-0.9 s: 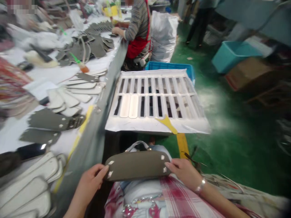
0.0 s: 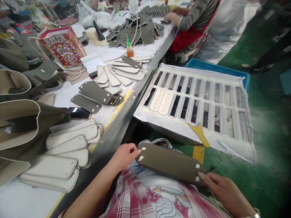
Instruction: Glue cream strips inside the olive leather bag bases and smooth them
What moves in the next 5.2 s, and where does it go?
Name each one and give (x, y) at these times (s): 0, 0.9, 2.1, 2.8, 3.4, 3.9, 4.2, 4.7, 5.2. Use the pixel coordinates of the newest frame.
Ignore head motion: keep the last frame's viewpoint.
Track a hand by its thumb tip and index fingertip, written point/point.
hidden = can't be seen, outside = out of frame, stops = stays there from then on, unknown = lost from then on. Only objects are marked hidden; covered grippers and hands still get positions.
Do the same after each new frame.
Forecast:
olive leather bag with attached base: (170, 163) (173, 166) (171, 164) (172, 165) (170, 164) (166, 161) (165, 160) (173, 164) (171, 163)
left hand: (141, 150)/(136, 156) (202, 188)/(205, 165) (198, 188)/(202, 179) (198, 184)/(208, 176) (141, 158)/(137, 162) (140, 152)/(136, 158) (144, 151)/(140, 157) (160, 154)/(154, 159) (144, 153)/(139, 159)
right hand: (199, 174)/(211, 189) (208, 177)/(213, 191) (207, 178)/(209, 180) (206, 177)/(216, 184) (171, 178)/(172, 151) (156, 171)/(157, 147) (157, 173)/(158, 147) (170, 171)/(175, 148) (163, 174)/(167, 149)

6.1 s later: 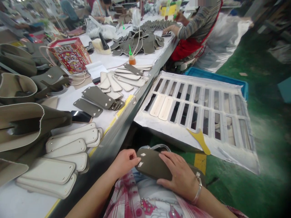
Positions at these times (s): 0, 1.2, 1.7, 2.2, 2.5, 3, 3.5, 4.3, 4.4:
olive leather bag with attached base: (167, 168) (165, 166) (162, 169) (176, 176) (176, 173) (172, 171) (170, 171) (169, 173) (168, 173)
left hand: (140, 158)/(135, 162) (138, 157)/(132, 157) (140, 157)/(133, 158) (160, 184)/(166, 159) (159, 182)/(166, 156) (163, 180)/(167, 158) (162, 183)/(166, 158) (166, 185)/(167, 158) (168, 168)/(165, 155)
right hand: (160, 180)/(160, 156) (139, 170)/(141, 148) (160, 172)/(161, 147) (186, 197)/(187, 166) (188, 193)/(187, 165) (180, 189)/(177, 162) (175, 190)/(174, 159) (172, 177)/(174, 159) (176, 177)/(175, 157)

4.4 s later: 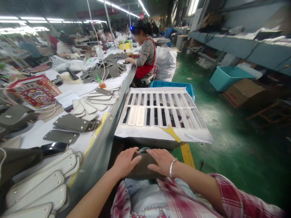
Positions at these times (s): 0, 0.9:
left hand: (141, 160)/(139, 152) (146, 149)/(145, 141)

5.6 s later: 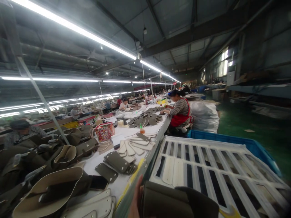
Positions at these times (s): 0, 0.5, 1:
olive leather bag with attached base: (175, 202) outside outside
left hand: (150, 212)/(138, 175) (113, 202)/(114, 187) (87, 202)/(93, 187)

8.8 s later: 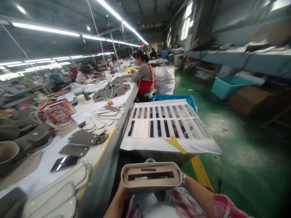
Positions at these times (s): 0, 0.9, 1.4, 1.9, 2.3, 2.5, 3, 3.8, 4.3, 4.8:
olive leather bag with open base: (151, 178) hidden hidden hidden hidden hidden hidden (153, 191) (153, 191) (150, 192)
cream strip with olive backing: (137, 128) (137, 128) (140, 128) (138, 125) (141, 127) (140, 120) (142, 108) (148, 147) (149, 145) (147, 161)
left hand: (131, 168)/(136, 173) (139, 129)/(138, 128) (138, 129)/(139, 131) (136, 125)/(137, 127) (136, 131)/(136, 131) (138, 122)/(139, 122) (140, 116)/(140, 118) (145, 168)/(145, 157) (141, 165)/(142, 160) (127, 173)/(126, 160)

